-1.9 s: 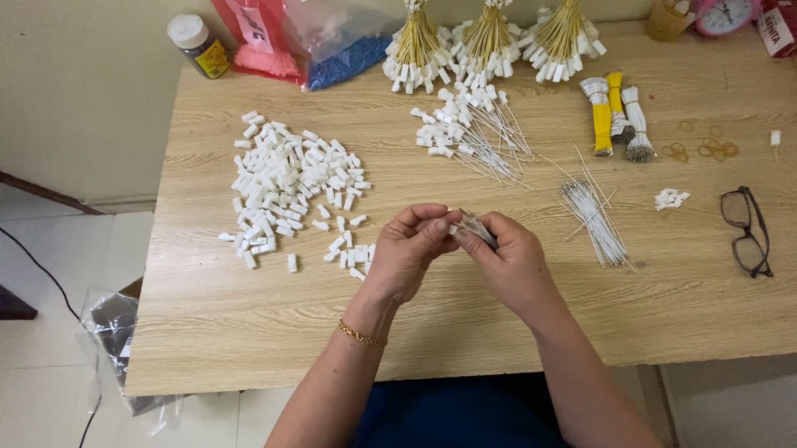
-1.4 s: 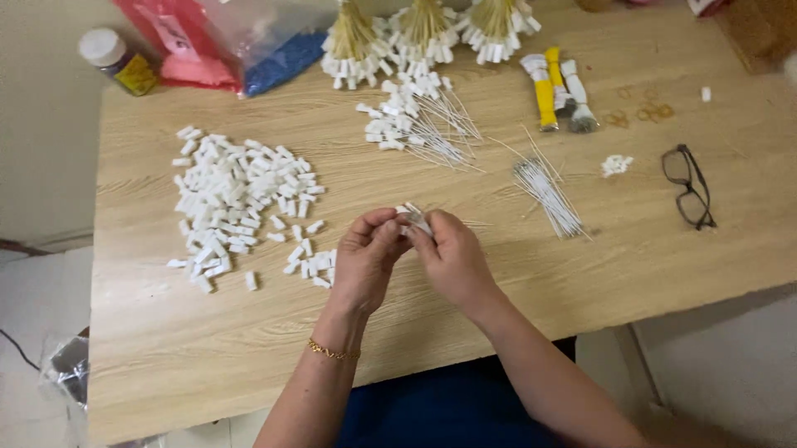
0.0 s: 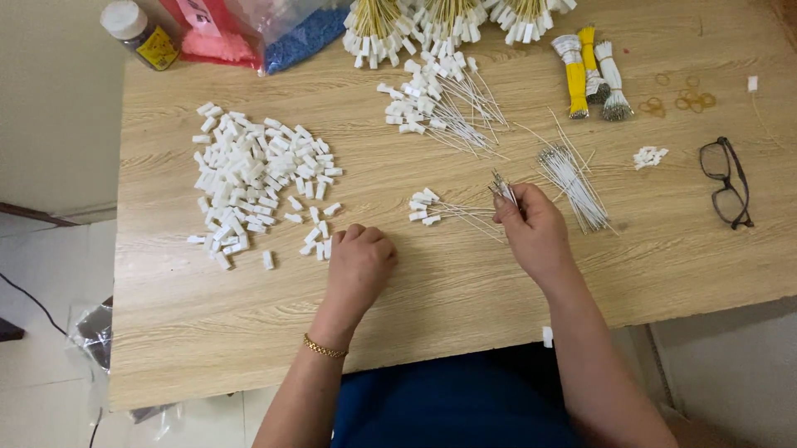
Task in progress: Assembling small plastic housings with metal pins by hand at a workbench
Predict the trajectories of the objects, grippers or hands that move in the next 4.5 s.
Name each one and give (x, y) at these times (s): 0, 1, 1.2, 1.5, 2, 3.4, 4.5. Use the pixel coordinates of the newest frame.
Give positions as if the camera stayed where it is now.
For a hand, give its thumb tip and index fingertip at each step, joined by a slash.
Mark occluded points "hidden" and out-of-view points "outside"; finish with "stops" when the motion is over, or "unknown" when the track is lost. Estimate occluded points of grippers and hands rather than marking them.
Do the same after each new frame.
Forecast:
bunch of white wires with metal pins: (507, 195) (461, 210) (451, 218) (453, 216) (461, 221) (455, 225) (444, 219)
left hand: (393, 257)/(390, 256) (417, 226)/(416, 215) (431, 223)/(431, 216) (429, 224)/(431, 223) (411, 213)/(416, 209) (403, 217)/(414, 218) (423, 219)/(422, 224)
right hand: (500, 200)/(501, 202) (454, 215)/(456, 230) (445, 226)/(449, 238) (449, 222)/(449, 237) (444, 226)/(446, 237) (440, 234)/(448, 235) (436, 227)/(446, 233)

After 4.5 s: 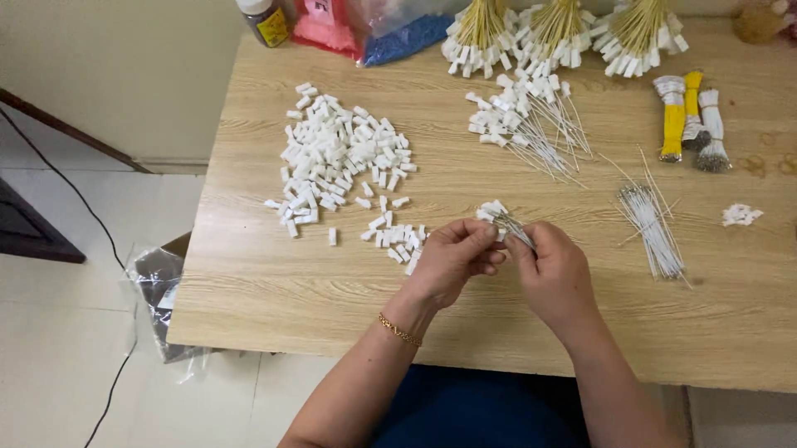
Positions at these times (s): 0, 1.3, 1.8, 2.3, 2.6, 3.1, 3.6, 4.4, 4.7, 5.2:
bunch of white wires with metal pins: (518, 231) (583, 201) (554, 208) (540, 230) (546, 230) (548, 234) (536, 235) (514, 220) (525, 220) (504, 238)
small white plastic housing: (499, 233) (492, 223) (470, 268) stops
small white plastic housing: hidden hidden hidden (510, 222) (522, 225) (503, 231) (504, 235) (484, 232) (479, 236) (479, 236)
left hand: (495, 228)/(491, 233) (496, 222)/(489, 213) (407, 208)/(401, 203) (502, 228)/(507, 217) (512, 232)/(520, 229) (495, 233)/(501, 219) (495, 231)/(500, 226) (475, 231)/(471, 219) (444, 274)/(442, 256) (463, 255)/(465, 243)
right hand: (508, 238)/(516, 246) (562, 200)/(553, 207) (540, 214)/(542, 223) (519, 234)/(528, 240) (529, 234)/(526, 238) (527, 241)/(538, 247) (522, 240)/(529, 237) (513, 229)/(514, 235) (523, 227)/(523, 233) (496, 243)/(496, 251)

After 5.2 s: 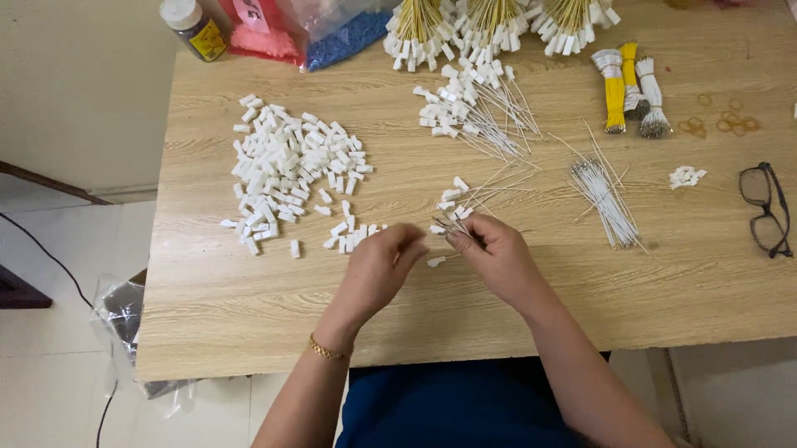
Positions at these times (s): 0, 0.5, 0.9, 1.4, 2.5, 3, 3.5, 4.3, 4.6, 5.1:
bunch of white wires with metal pins: (461, 228) (469, 225) (482, 222) (484, 223) (469, 225) (460, 232) (499, 200) (473, 222) stops
small white plastic housing: hidden (449, 230) (438, 223) (436, 226) (438, 227) (437, 233) (434, 243) (430, 258) stops
left hand: (425, 250)/(425, 238) (443, 230)/(445, 229) (440, 231)/(443, 216) (433, 229)/(440, 216) (422, 214)/(439, 220) (426, 219)/(439, 227) (435, 224)/(425, 214) (370, 210)/(367, 199) (445, 227)/(449, 216) (447, 225)/(450, 225)
right hand: (453, 234)/(455, 242) (461, 226)/(462, 243) (460, 231)/(461, 226) (457, 235)/(462, 229) (462, 231)/(463, 230) (455, 236)/(458, 240) (488, 207)/(490, 217) (465, 229)/(462, 229) stops

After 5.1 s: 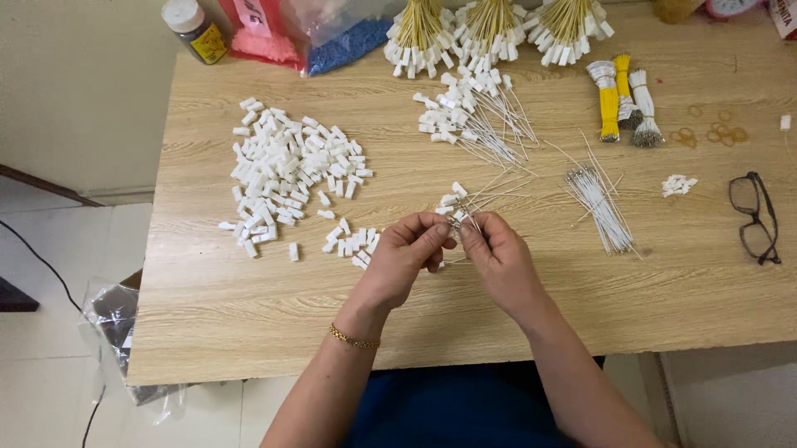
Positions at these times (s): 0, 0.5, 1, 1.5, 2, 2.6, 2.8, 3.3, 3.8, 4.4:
small white plastic housing: (450, 225) (444, 222) (444, 224) (446, 229) (445, 227) (432, 220) stops
left hand: (446, 227)/(449, 227) (442, 228)/(441, 220) (435, 227)/(445, 214) (440, 234)/(452, 221) (441, 234)/(445, 211) (430, 224)/(428, 212) (430, 225)/(426, 213) (433, 229)/(428, 217) (434, 223)/(430, 215) (440, 225)/(432, 214)

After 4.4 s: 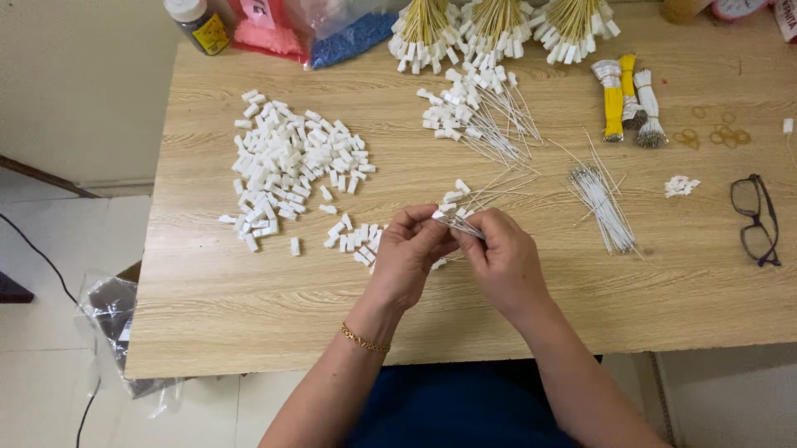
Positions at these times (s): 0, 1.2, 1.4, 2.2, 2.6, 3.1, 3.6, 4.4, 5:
bunch of white wires with metal pins: (467, 228) (461, 216) (485, 199) (485, 209) (489, 222) (486, 222) (488, 220) (494, 218) (486, 219)
small white plastic housing: hidden hidden hidden (441, 211) (462, 214) (462, 212) (462, 215) (455, 217) (459, 223)
left hand: (443, 222)/(435, 211) (436, 221)/(428, 210) (363, 196)/(347, 185) (437, 218)/(435, 202) (460, 218)/(462, 211) (458, 216)/(459, 214) (456, 218)/(460, 211) (446, 220)/(450, 210) (453, 225)/(456, 216)
right hand: (458, 229)/(462, 235) (455, 225)/(463, 235) (471, 200)/(475, 216) (471, 212)/(467, 214) (471, 218)/(468, 228) (470, 220)/(467, 236) (468, 220)/(469, 227) (479, 222)/(479, 235) (473, 222)/(477, 232)

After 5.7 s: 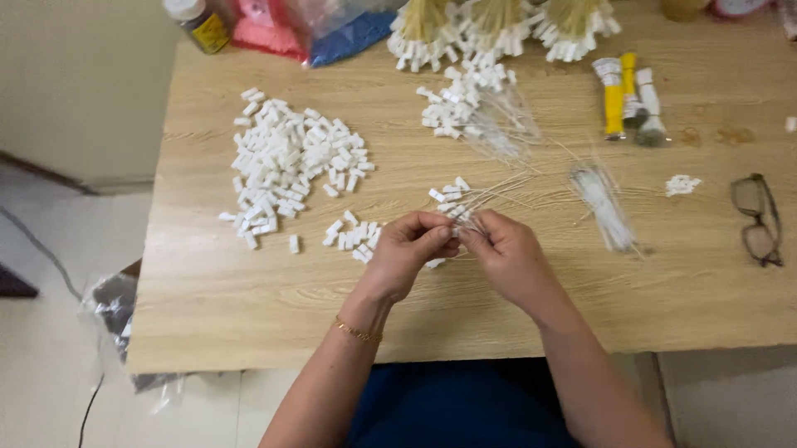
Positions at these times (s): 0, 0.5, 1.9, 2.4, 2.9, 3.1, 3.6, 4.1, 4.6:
bunch of white wires with metal pins: (476, 227) (517, 198) (479, 233) (478, 235) (470, 233) (473, 232) (477, 203) (484, 208) (475, 224)
small white plastic housing: hidden hidden hidden hidden hidden hidden hidden (414, 245) (454, 222)
left hand: (450, 229)/(451, 222) (445, 221)/(443, 215) (435, 228)/(444, 217) (433, 228)/(444, 221) (429, 228)/(437, 223) (432, 226)/(440, 221) (422, 228)/(421, 205) (415, 249)/(415, 240) (449, 221)/(452, 217)
right hand: (465, 231)/(469, 243) (508, 192)/(504, 197) (465, 238)/(468, 233) (468, 240)/(467, 234) (460, 239)/(456, 233) (463, 237)/(464, 234) (469, 213)/(466, 213) (486, 208)/(480, 211) (466, 231)/(461, 224)

